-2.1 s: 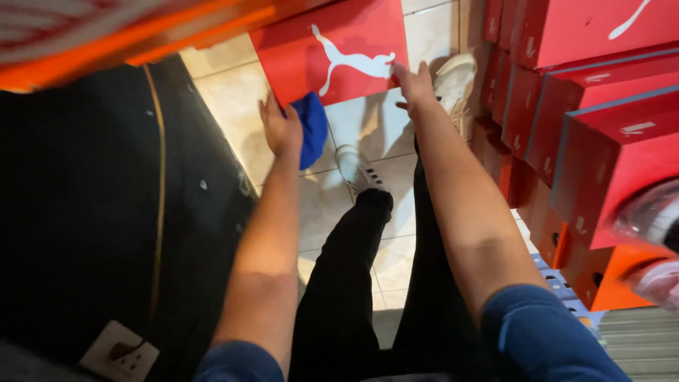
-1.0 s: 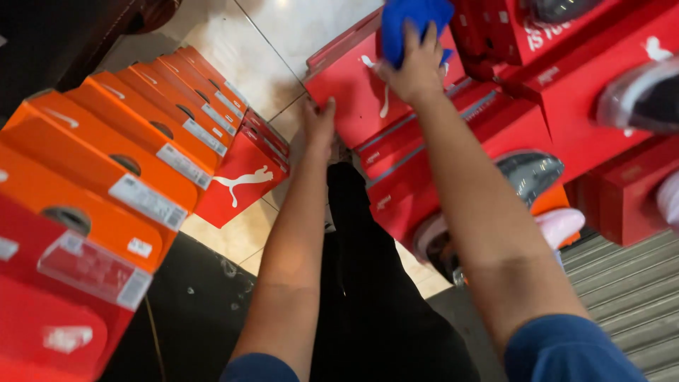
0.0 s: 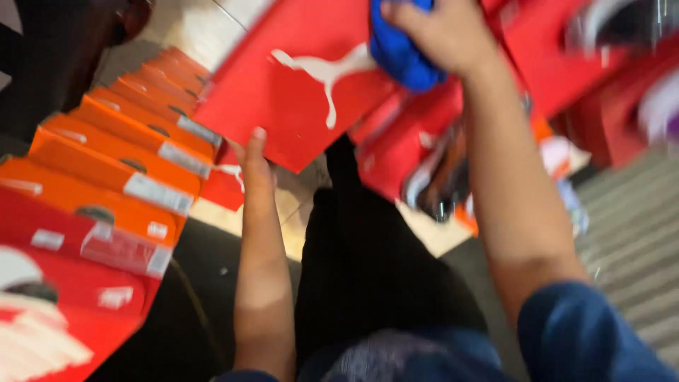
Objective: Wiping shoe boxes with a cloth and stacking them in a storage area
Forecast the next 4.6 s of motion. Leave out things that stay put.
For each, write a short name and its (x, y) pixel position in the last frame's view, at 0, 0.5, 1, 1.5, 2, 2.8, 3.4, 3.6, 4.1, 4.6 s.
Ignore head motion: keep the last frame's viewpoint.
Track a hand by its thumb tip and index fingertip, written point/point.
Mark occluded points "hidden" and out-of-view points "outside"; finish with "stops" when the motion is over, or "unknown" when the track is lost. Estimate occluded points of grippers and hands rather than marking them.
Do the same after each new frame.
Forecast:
blue cloth: (403, 45) (539, 220) (540, 177) (524, 204) (572, 162) (570, 225) (560, 185) (555, 171) (633, 194) (458, 171)
red Puma shoe box: (313, 74) (367, 213) (373, 216) (359, 207) (395, 196) (460, 188) (483, 179) (489, 178) (490, 192) (500, 207)
plastic-wrapped black and orange shoe: (446, 175) (446, 175) (446, 175) (514, 171) (572, 120) (619, 109) (627, 76) (629, 65) (623, 43) (623, 43)
left hand: (260, 136)/(232, 114) (269, 233)/(253, 214) (276, 244)/(276, 226) (271, 242)/(271, 230) (301, 226)/(296, 217) (360, 206)/(329, 184) (375, 200)/(348, 180) (381, 202)/(352, 183) (388, 219)/(354, 202) (382, 204)/(357, 185)
right hand: (396, 13)/outside (592, 198)/(564, 179) (539, 154)/(545, 143) (512, 181)/(568, 127) (583, 129)/(622, 100) (586, 198)/(611, 171) (586, 153)/(595, 137) (590, 134)/(597, 125) outside/(676, 140) (411, 206)/(428, 166)

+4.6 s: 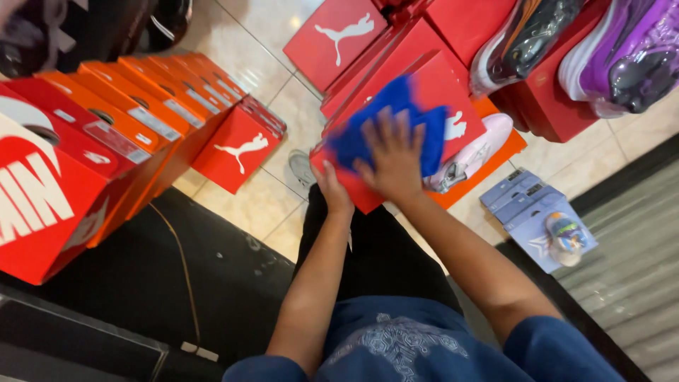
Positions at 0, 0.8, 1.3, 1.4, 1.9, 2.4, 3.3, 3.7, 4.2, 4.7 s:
blue cloth: (390, 129) (366, 99) (320, 128) (312, 143) (377, 134) (381, 165) (411, 165) (460, 79) (483, 100) (450, 168)
red Puma shoe box: (398, 133) (390, 131) (391, 136) (396, 135) (392, 135) (398, 138) (418, 134) (431, 144) stops
left hand: (327, 156)/(312, 146) (327, 157)/(317, 152) (331, 159)/(315, 151) (336, 162)/(324, 155) (324, 156)/(302, 147) (320, 160)/(304, 146) (347, 169)/(336, 153) (410, 155)/(383, 113) (418, 144)/(389, 110) (396, 134)/(388, 112)
right hand: (354, 161)/(363, 122) (329, 124)/(355, 120) (298, 150)/(330, 144) (288, 162)/(317, 153) (349, 176)/(345, 138) (358, 206)/(349, 174) (371, 196)/(378, 163) (462, 72)/(481, 66) (482, 106)/(493, 108) (397, 187)/(424, 158)

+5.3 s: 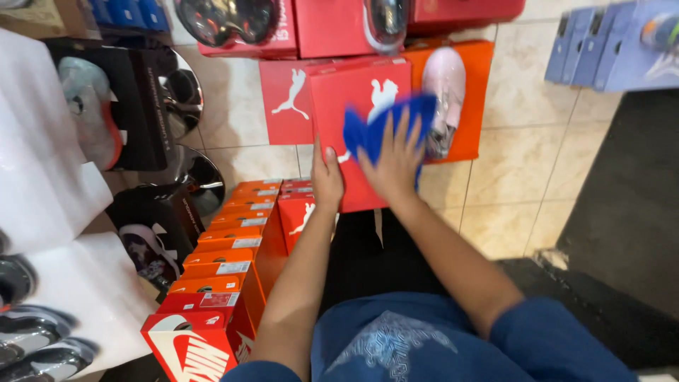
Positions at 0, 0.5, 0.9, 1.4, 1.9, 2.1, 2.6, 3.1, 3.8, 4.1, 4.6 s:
blue cloth: (388, 127) (397, 162) (395, 107) (392, 75) (385, 195) (381, 200) (374, 137) (330, 133) (471, 117) (488, 128) (489, 135)
red Puma shoe box: (363, 133) (362, 134) (360, 131) (359, 130) (362, 128) (362, 128) (363, 130) (370, 126) (416, 133) (418, 139) (411, 153)
left hand: (329, 150)/(320, 135) (331, 153)/(321, 139) (349, 148)/(322, 136) (351, 144)/(323, 134) (350, 143)/(322, 133) (350, 143)/(321, 133) (323, 143)/(318, 131) (331, 132)/(319, 122) (498, 149)/(487, 129) (517, 161)/(503, 150) (509, 169)/(506, 147)
right hand: (358, 151)/(388, 114) (359, 183)/(387, 145) (377, 112)/(395, 91) (374, 78)/(390, 63) (420, 180)/(403, 173) (425, 183)/(405, 176) (347, 142)/(364, 113) (384, 140)/(411, 114) (487, 214)/(494, 167) (499, 217)/(491, 173) (497, 221)/(485, 185)

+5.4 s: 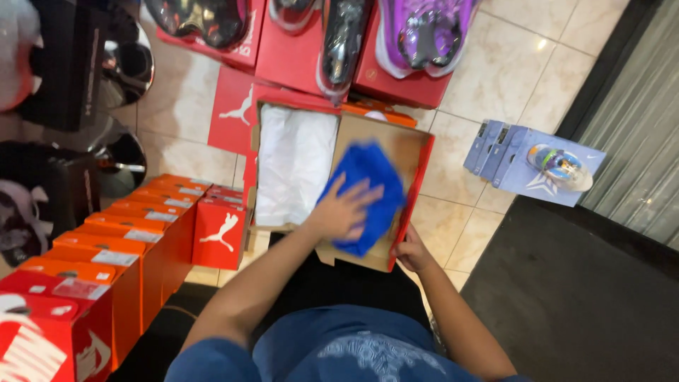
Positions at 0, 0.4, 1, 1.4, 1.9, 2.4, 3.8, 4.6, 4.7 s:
blue cloth: (366, 194) (377, 206) (356, 202) (244, 272) (300, 229) (229, 303) (203, 291) (197, 254) (194, 233)
red Puma shoe box: (329, 178) (336, 178) (331, 162) (308, 157) (316, 130) (238, 222) (202, 251) (216, 254) (216, 254)
left hand: (366, 230)/(361, 213) (377, 243)/(374, 229) (344, 222)/(347, 201) (242, 259)/(241, 258) (275, 198)/(278, 194) (209, 284)/(213, 271) (186, 286)/(192, 284) (203, 262)/(203, 253) (193, 246)/(192, 237)
right hand: (398, 255)/(393, 224) (402, 261)/(394, 225) (376, 255)/(381, 216) (293, 222)/(291, 186) (304, 107)/(310, 76) (205, 220)/(203, 179) (203, 244)/(191, 228) (184, 273)/(182, 250) (187, 237)/(188, 223)

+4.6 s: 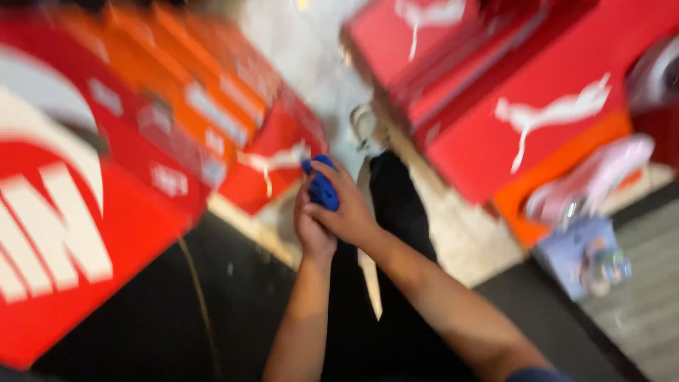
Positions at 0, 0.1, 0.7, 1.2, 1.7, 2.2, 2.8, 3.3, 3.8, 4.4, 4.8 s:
blue cloth: (323, 184) (356, 151) (458, 17) (446, 30) outside outside (625, 266) (672, 293) outside outside outside
red Puma shoe box: (408, 30) (408, 30) (417, 23) (395, 38) (503, 86) (581, 259) (623, 269) (628, 273) (593, 247) (622, 244) (610, 229)
left hand: (304, 195)/(311, 180) (309, 159)/(309, 137) (385, 50)/(365, 42) (364, 63)/(331, 49) (384, 175)/(359, 151) (510, 294)/(491, 253) (496, 335)/(486, 304) (581, 309)/(585, 261) (563, 259)/(552, 228) (584, 255)/(584, 227) (580, 234)/(571, 204)
right hand: (302, 213)/(312, 163) (338, 149)/(350, 124) outside (447, 4)/outside outside outside (563, 293)/(633, 263) (620, 322)/(678, 288) outside outside outside

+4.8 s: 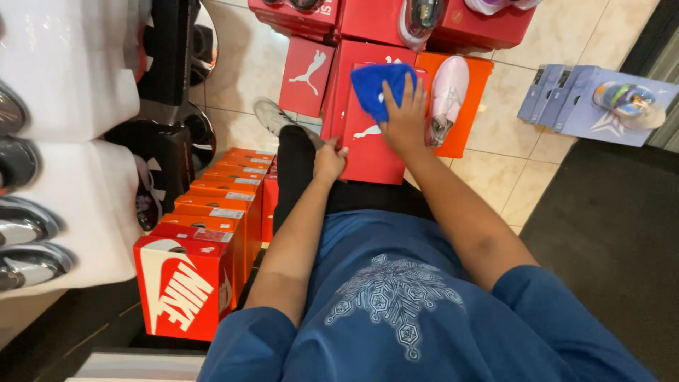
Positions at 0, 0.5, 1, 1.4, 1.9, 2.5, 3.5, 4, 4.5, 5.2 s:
blue cloth: (382, 89) (370, 89) (386, 69) (376, 73) (346, 148) (373, 119) (361, 156) (377, 147) (418, 84) (418, 79)
red Puma shoe box: (382, 125) (367, 113) (370, 127) (364, 134) (373, 130) (371, 121) (373, 107) (373, 109) (371, 123) (374, 121)
left hand: (346, 149)/(338, 139) (344, 153)/(337, 131) (332, 158)/(341, 128) (332, 160)/(337, 133) (333, 162)/(337, 160) (335, 151)/(339, 120) (340, 150)/(342, 118) (344, 148)/(346, 118) (377, 144)/(368, 82) (380, 143)/(370, 84)
right hand: (381, 117)/(382, 82) (374, 119)/(373, 81) (383, 63)/(392, 59) (373, 70)/(384, 67) (359, 173)/(342, 146) (378, 146)/(376, 109) (374, 185)/(361, 154) (376, 172)/(384, 140) (423, 82)/(416, 90) (419, 71)/(418, 81)

